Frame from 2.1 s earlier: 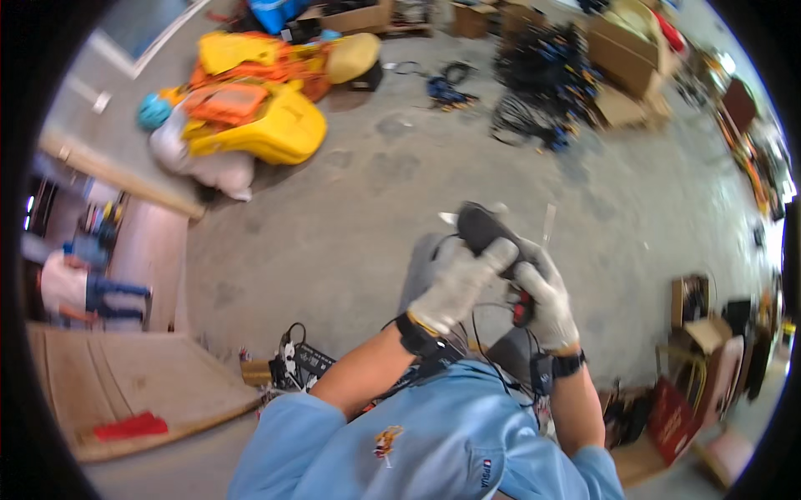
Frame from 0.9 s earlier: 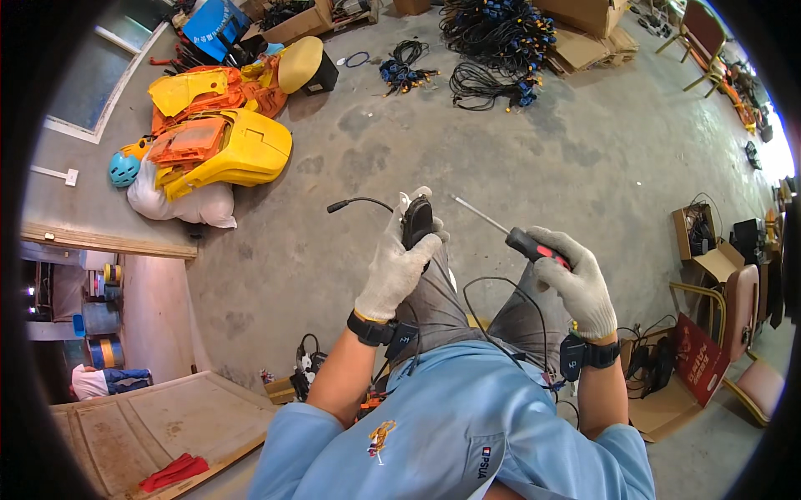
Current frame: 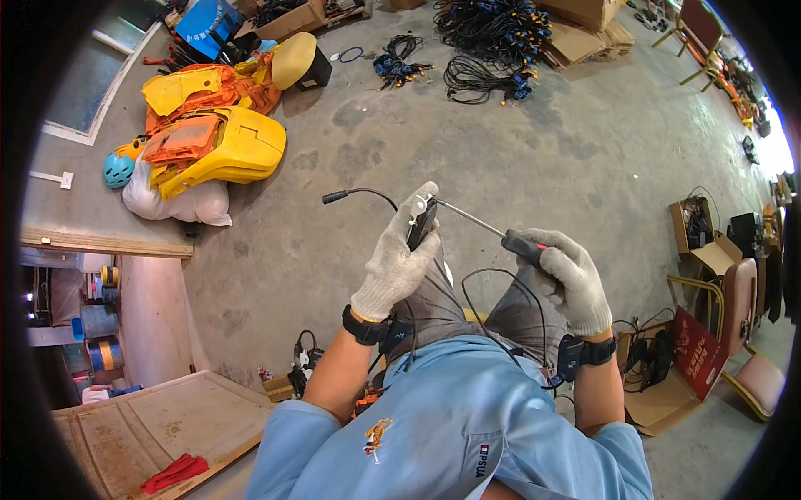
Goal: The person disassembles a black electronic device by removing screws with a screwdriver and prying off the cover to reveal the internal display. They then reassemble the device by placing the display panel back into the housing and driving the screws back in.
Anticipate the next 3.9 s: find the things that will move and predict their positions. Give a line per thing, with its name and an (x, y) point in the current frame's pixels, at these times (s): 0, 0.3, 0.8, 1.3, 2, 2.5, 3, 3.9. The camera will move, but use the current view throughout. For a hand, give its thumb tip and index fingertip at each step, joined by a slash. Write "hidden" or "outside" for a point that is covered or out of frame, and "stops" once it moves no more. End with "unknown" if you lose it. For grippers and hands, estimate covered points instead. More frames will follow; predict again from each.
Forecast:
screwdriver with black and red handle: (512, 241) (511, 245) (519, 234) (517, 235) (521, 235) (526, 232) stops
right hand: (545, 254)/(526, 237) (541, 262)/(522, 246) (557, 245)/(549, 227) (562, 235)/(547, 228) (558, 243)/(548, 228) (561, 240)/(552, 226) (566, 240)/(555, 229) (565, 244)/(557, 230)

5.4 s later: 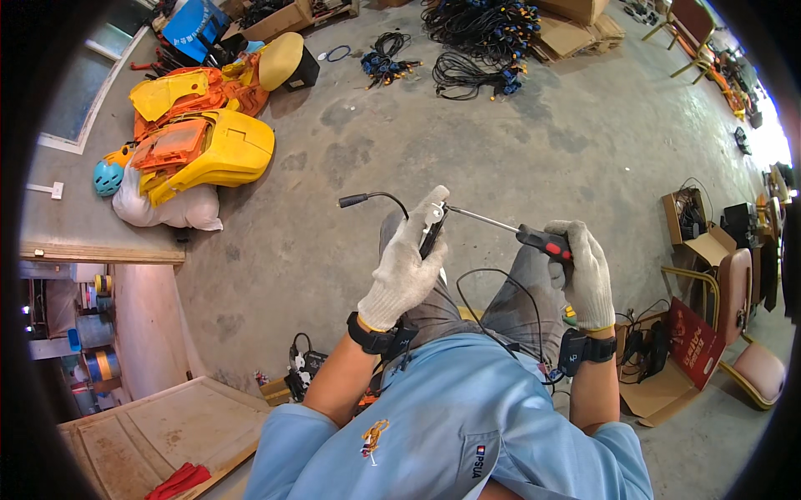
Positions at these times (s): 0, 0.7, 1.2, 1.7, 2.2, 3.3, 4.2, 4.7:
black electronic device with cable: (432, 231) (430, 232) (409, 230) (408, 222) (406, 231) (456, 237) (457, 250) (458, 250)
screwdriver with black and red handle: (526, 234) (523, 233) (509, 234) (512, 229) (509, 235) (550, 209) (509, 219) (510, 223)
left hand: (442, 242)/(438, 191) (440, 243)/(435, 197) (424, 243)/(419, 192) (423, 239)/(415, 186) (422, 243)/(414, 192) (466, 253)/(466, 203) (459, 262)/(468, 215) (459, 266)/(468, 220)
right hand: (564, 239)/(554, 229) (556, 246)/(555, 223) (544, 246)/(538, 225) (552, 232)/(533, 226) (549, 236)/(531, 227) (547, 240)/(530, 223) (485, 227)/(485, 238) (486, 228)/(488, 243)

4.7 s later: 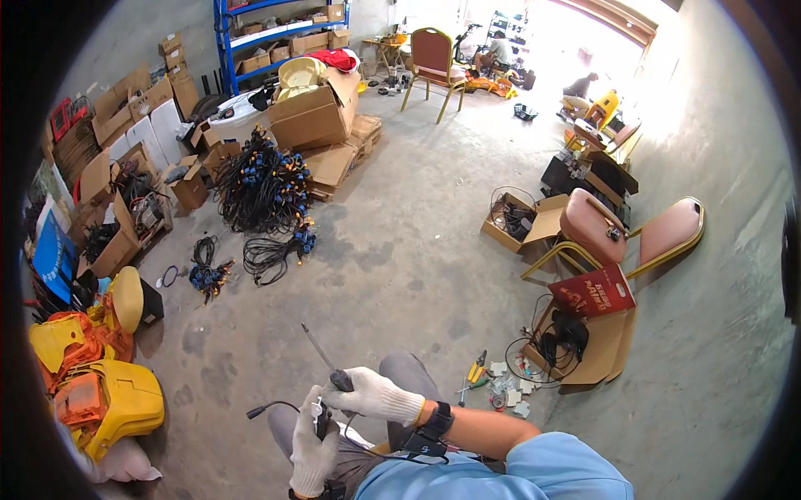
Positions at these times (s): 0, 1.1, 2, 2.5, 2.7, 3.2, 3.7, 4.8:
black electronic device with cable: (320, 419) (307, 416) (311, 415) (310, 416) (309, 416) (308, 417) (307, 417) (340, 394)
screwdriver with black and red handle: (339, 377) (341, 381) (341, 381) (343, 382) (343, 382) (342, 383) (342, 384) (359, 370)
left hand: (332, 428)/(314, 392) (327, 424)/(299, 388) (329, 427)/(303, 389) (329, 425)/(303, 389) (330, 424)/(304, 389) (329, 426)/(304, 390) (330, 424)/(303, 390) (354, 411)/(328, 368)
right hand: (323, 394)/(337, 401) (331, 401)/(339, 406) (331, 401)/(335, 403) (332, 401)/(336, 400) (333, 401)/(337, 400) (332, 402)/(339, 398) (332, 402)/(337, 396) (340, 381)/(361, 391)

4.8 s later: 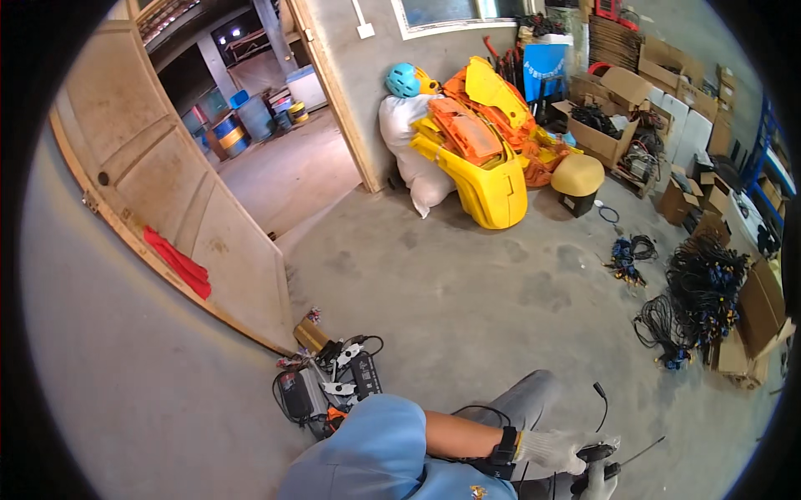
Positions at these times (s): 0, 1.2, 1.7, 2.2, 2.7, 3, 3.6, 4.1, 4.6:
black electronic device with cable: (593, 454) (538, 403) (533, 402) (536, 401) (551, 409) (539, 408) (548, 408) (562, 423) (556, 423)
screwdriver with black and red handle: (612, 470) (570, 457) (568, 461) (595, 465) (605, 478) (585, 468) (585, 470) (589, 482) (581, 474)
left hand: (578, 468)/(615, 441) (549, 371)/(559, 387) (544, 374)/(555, 387) (547, 375)/(560, 387) (566, 384)/(577, 396) (561, 380)/(566, 395) (568, 382)/(574, 394) (587, 399)/(582, 416) (577, 401)/(580, 413)
right hand: (604, 454)/(591, 471) (564, 444)/(560, 449) (558, 451)/(553, 455) (589, 458)/(587, 459) (597, 495)/(608, 480) (579, 488)/(593, 470) (582, 491)/(589, 475) outside/(594, 490) (586, 494)/(588, 483)

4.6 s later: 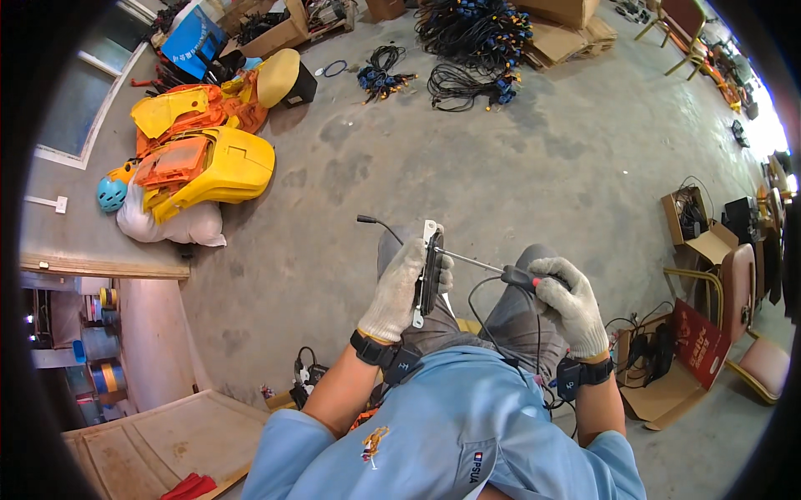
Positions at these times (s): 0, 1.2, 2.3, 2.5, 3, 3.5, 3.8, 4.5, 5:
left hand: (415, 241)/(441, 238) (434, 237)/(444, 228) (422, 244)/(431, 235) (426, 244)/(435, 235) stops
right hand: (541, 284)/(532, 271) (548, 287)/(548, 260) (546, 268)/(539, 255) (546, 268)/(535, 260) (551, 266)/(540, 257) (552, 270)/(545, 250) (549, 275)/(541, 256) (555, 271)/(546, 254) (554, 269)/(543, 257)

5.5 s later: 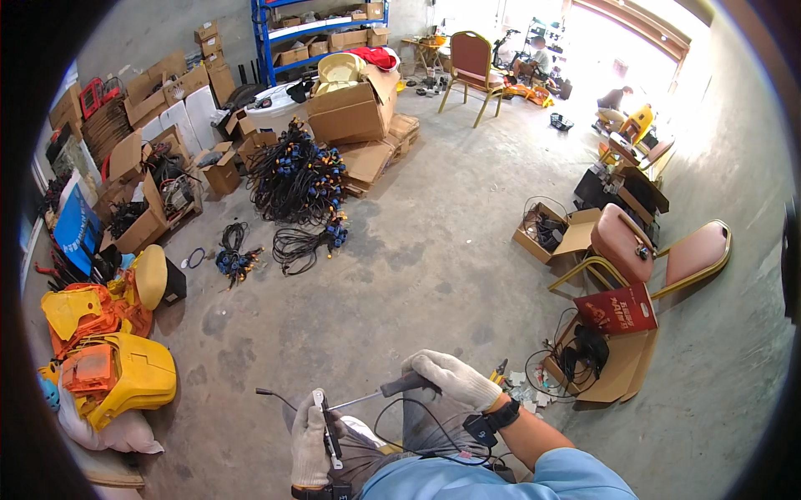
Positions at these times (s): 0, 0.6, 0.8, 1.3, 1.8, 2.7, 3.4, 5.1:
black electronic device with cable: (330, 429) (339, 412) (356, 403) (329, 396) (321, 407) (329, 406) (325, 414) (354, 410)
screwdriver with black and red handle: (390, 389) (410, 377) (415, 364) (407, 370) (399, 376) (408, 383) (405, 359) (368, 391)
left hand: (314, 408)/(320, 396) (325, 405)/(338, 388) (346, 386)/(350, 376) (342, 391)/(332, 377) (322, 403)/(313, 385) (340, 411)/(313, 383) (329, 409)/(314, 382) (350, 400)/(347, 384)
right hand: (416, 374)/(405, 369) (425, 358)/(417, 364) (428, 345)/(421, 350) (415, 342)/(407, 339) (404, 356)/(397, 361) (424, 372)/(417, 364) (435, 350)/(419, 353) (362, 406)/(358, 390)

